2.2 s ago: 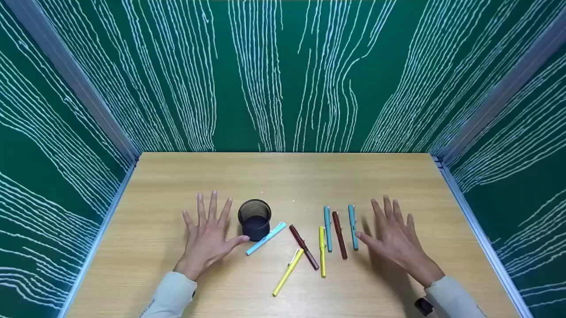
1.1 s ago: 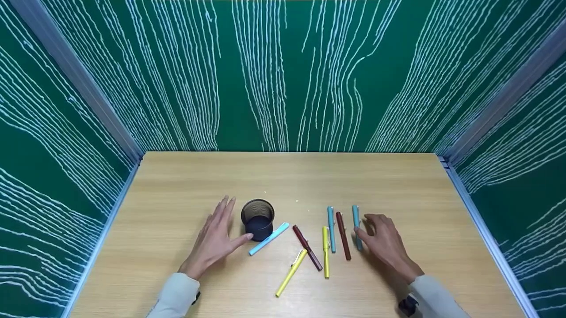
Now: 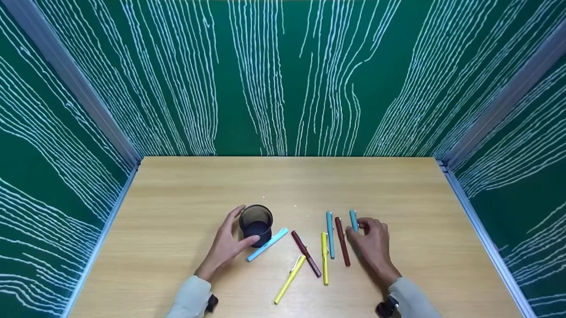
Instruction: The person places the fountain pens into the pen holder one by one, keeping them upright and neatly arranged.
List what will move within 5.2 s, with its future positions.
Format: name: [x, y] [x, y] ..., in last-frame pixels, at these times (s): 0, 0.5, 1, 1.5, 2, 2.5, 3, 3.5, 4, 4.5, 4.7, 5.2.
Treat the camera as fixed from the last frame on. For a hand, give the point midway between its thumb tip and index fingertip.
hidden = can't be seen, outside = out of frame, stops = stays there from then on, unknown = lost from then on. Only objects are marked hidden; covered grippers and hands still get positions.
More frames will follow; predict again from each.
light blue fountain pen: [356, 227] [355, 225] [359, 224] [361, 218] [352, 220] [342, 218] [337, 205] [317, 203] [301, 200] [281, 200] [272, 201] [260, 211]
right hand: [363, 223] [366, 223] [369, 222] [370, 216] [363, 213] [354, 211] [350, 198] [329, 196] [313, 194] [292, 194] [283, 195] [271, 205]

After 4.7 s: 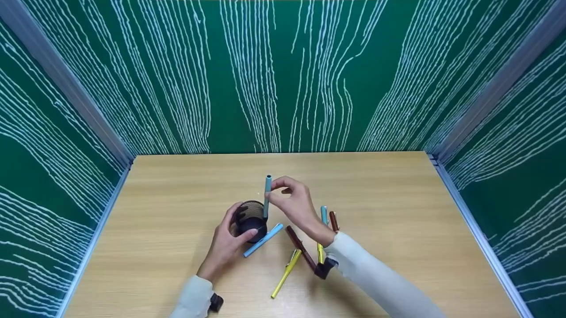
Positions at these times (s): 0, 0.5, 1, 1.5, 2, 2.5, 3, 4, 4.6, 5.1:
light blue fountain pen: [267, 196] [255, 206] [250, 212] stops
dark red fountain pen: [335, 224] [335, 224] [335, 224] [335, 224] [335, 224] [335, 224] [335, 224] [332, 236] [332, 227] [330, 225]
right hand: [278, 190] [266, 200] [261, 210] [262, 213] [267, 210] [293, 206] [324, 206] [346, 218] [344, 223] [347, 223]

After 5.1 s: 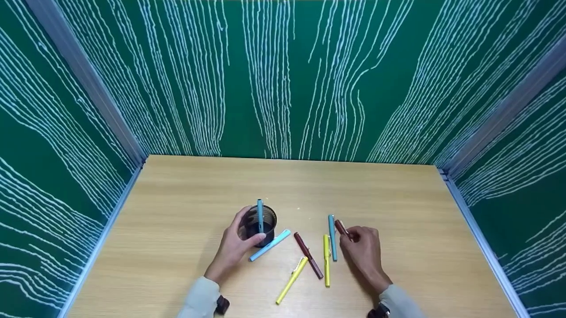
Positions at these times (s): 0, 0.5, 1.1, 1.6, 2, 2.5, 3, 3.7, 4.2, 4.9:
dark red fountain pen: [346, 233] [353, 226] [345, 219] [333, 217] [322, 214] [306, 210] [294, 206] [278, 203] [269, 204] [269, 210]
right hand: [355, 233] [362, 226] [352, 219] [340, 213] [329, 210] [315, 206] [302, 202] [286, 199] [280, 199] [279, 209]

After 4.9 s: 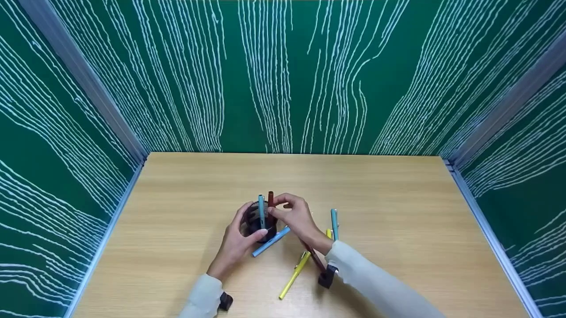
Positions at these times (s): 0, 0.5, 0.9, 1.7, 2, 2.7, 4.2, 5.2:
light blue fountain pen: [335, 226] [335, 226] [335, 226] [335, 226] [335, 226] [334, 234] [347, 229] [352, 227]
right hand: [280, 205] [280, 207] [295, 205] [331, 213] [339, 215] [345, 217] [354, 224] [357, 212]

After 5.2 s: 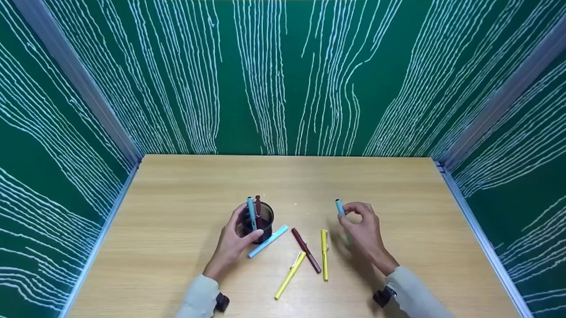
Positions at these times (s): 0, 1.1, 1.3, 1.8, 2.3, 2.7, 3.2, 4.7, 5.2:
light blue fountain pen: [343, 215] [314, 208] [306, 205] [290, 202] [276, 199] [267, 200] [261, 211] [258, 215] [258, 215]
right hand: [351, 211] [322, 199] [315, 197] [299, 193] [285, 190] [277, 192] [270, 203] [273, 210] [295, 211]

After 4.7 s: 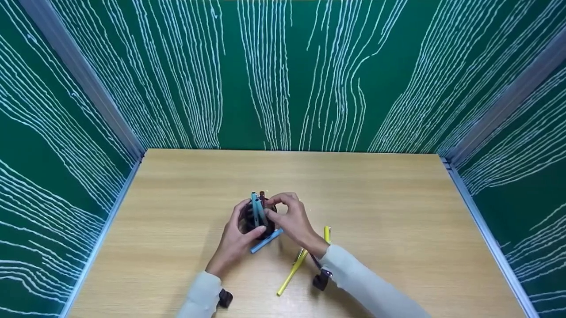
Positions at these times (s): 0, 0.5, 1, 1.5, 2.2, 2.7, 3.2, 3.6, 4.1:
yellow fountain pen: [327, 235] [327, 235] [327, 235] [327, 235] [327, 235] [323, 251] [322, 252] [319, 243] [322, 244]
right hand: [277, 206] [298, 207] [319, 211] [334, 219] [341, 239] [338, 239] stops

